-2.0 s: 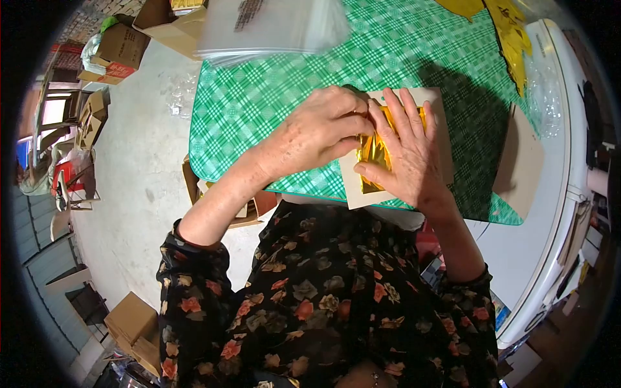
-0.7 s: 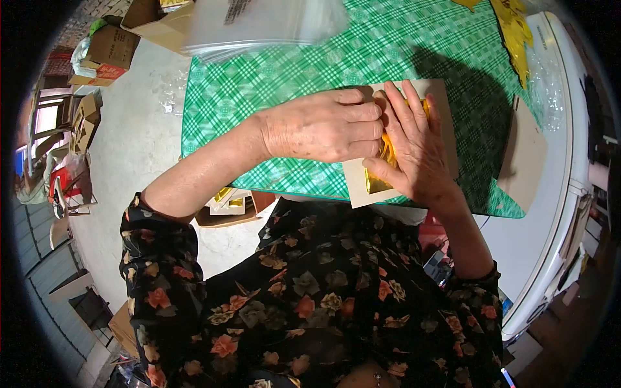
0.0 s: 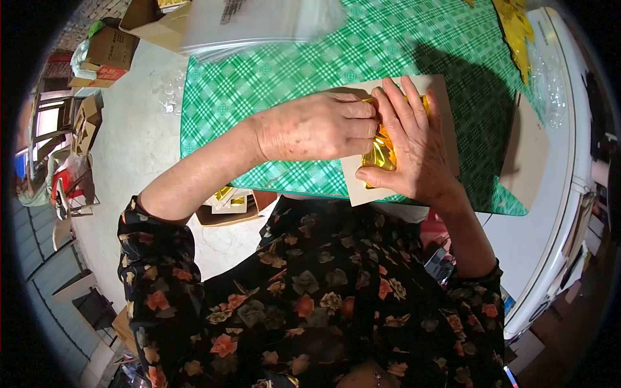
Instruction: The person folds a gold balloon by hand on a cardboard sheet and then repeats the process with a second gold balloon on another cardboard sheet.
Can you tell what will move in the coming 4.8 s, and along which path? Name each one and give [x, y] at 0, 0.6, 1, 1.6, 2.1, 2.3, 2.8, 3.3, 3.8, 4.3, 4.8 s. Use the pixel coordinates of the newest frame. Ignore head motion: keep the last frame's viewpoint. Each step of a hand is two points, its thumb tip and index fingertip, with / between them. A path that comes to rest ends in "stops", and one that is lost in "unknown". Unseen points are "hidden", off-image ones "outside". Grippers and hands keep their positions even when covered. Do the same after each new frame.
left hand: [345, 143]/[359, 136] [351, 141]/[355, 135] [352, 145]/[376, 137] [344, 181]/[360, 147] [351, 189]/[360, 149] [354, 185]/[362, 148] [362, 173]/[361, 147] [366, 130]/[358, 125] [361, 127]/[355, 112] [363, 136]/[374, 117] [358, 137]/[367, 119]
right hand: [360, 173]/[379, 93] [360, 169]/[382, 93] [361, 165]/[380, 93] [376, 139]/[376, 92] [369, 146]/[377, 92] [365, 153]/[376, 94] [363, 166]/[375, 95] [367, 167]/[374, 95] [364, 171]/[372, 94] [358, 171]/[375, 94] [362, 193]/[378, 120]

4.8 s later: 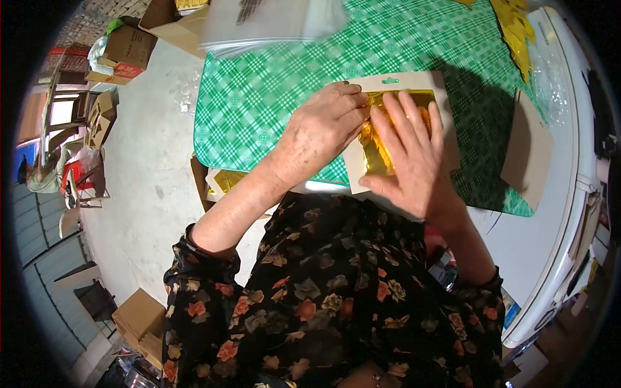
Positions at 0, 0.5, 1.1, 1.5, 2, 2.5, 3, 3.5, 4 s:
left hand: [359, 127]/[367, 110] [361, 126]/[369, 111] [402, 129]/[412, 104] [418, 141]/[427, 103] [410, 152]/[426, 105] [416, 159]/[418, 97] [337, 128]/[348, 105] [370, 152]/[382, 114] [367, 144]/[382, 107]
right hand: [362, 181]/[376, 109] [354, 201]/[364, 143] [354, 207]/[364, 157] [360, 199]/[365, 164] [399, 220]/[406, 187] [395, 158]/[423, 102] [395, 159]/[416, 102] [394, 157]/[416, 102] [371, 140]/[384, 88]

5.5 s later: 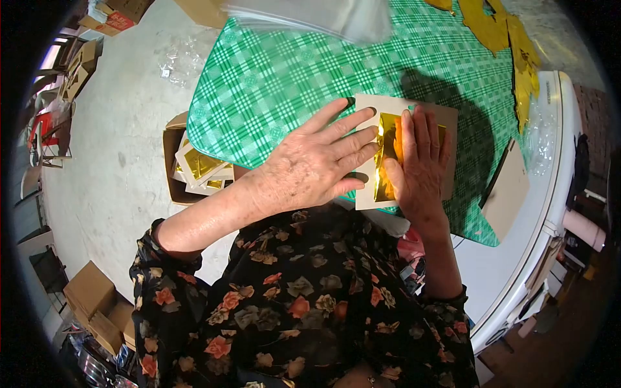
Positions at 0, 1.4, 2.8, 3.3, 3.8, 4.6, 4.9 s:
left hand: [359, 188]/[374, 145] [349, 194]/[379, 158] [345, 193]/[378, 158] [344, 190]/[376, 155] [344, 193]/[378, 156] [441, 139]/[436, 95] [448, 153]/[439, 106]

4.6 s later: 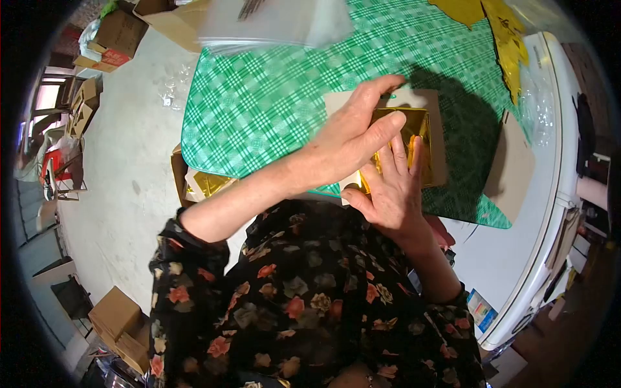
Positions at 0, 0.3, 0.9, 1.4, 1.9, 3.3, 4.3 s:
folded gold foil balloon: [393, 150] [399, 151] [400, 149] [404, 147] [407, 151] [400, 148] [397, 150]
left hand: [401, 119]/[397, 77] [413, 131]/[407, 89] [411, 158]/[415, 117] [403, 182]/[419, 125] [413, 190]/[425, 125] [403, 188]/[426, 131] [407, 183]/[424, 132]
right hand: [342, 195]/[355, 144] [339, 195]/[355, 152] [343, 229]/[351, 194] [399, 181]/[422, 132] [442, 148]/[443, 133] [430, 125]/[433, 114] [411, 111]/[418, 98]

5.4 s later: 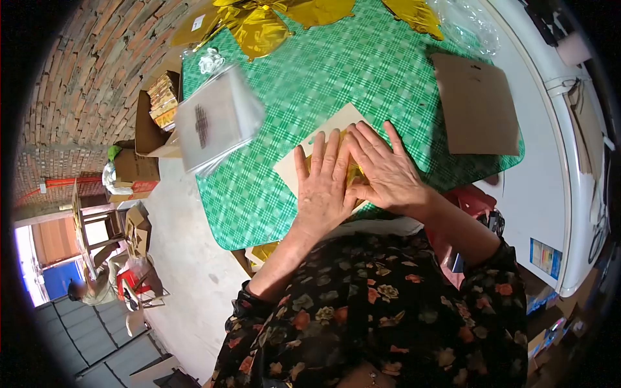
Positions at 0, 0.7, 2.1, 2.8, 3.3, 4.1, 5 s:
folded gold foil balloon: [344, 170] [343, 176] [342, 170] [341, 168] [343, 170] [366, 207] [353, 196]
cardboard backing sheet: [343, 167] [342, 173] [340, 168] [339, 167] [341, 168] [361, 204] [353, 194]
right hand: [346, 192]/[350, 134] [371, 223]/[383, 176] [366, 169]/[360, 151] [361, 159]/[351, 133] [377, 165]/[367, 139] [376, 231]/[370, 216] [370, 203]/[333, 223]

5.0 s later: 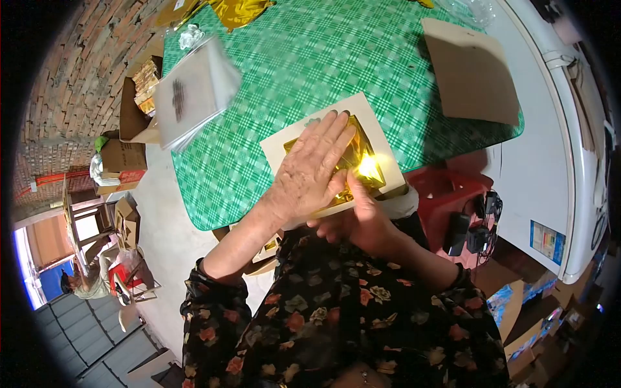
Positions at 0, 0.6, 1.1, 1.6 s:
right hand: [355, 172]/[314, 196] [348, 181]/[358, 142] [363, 202]/[374, 167] [369, 192]/[371, 168]

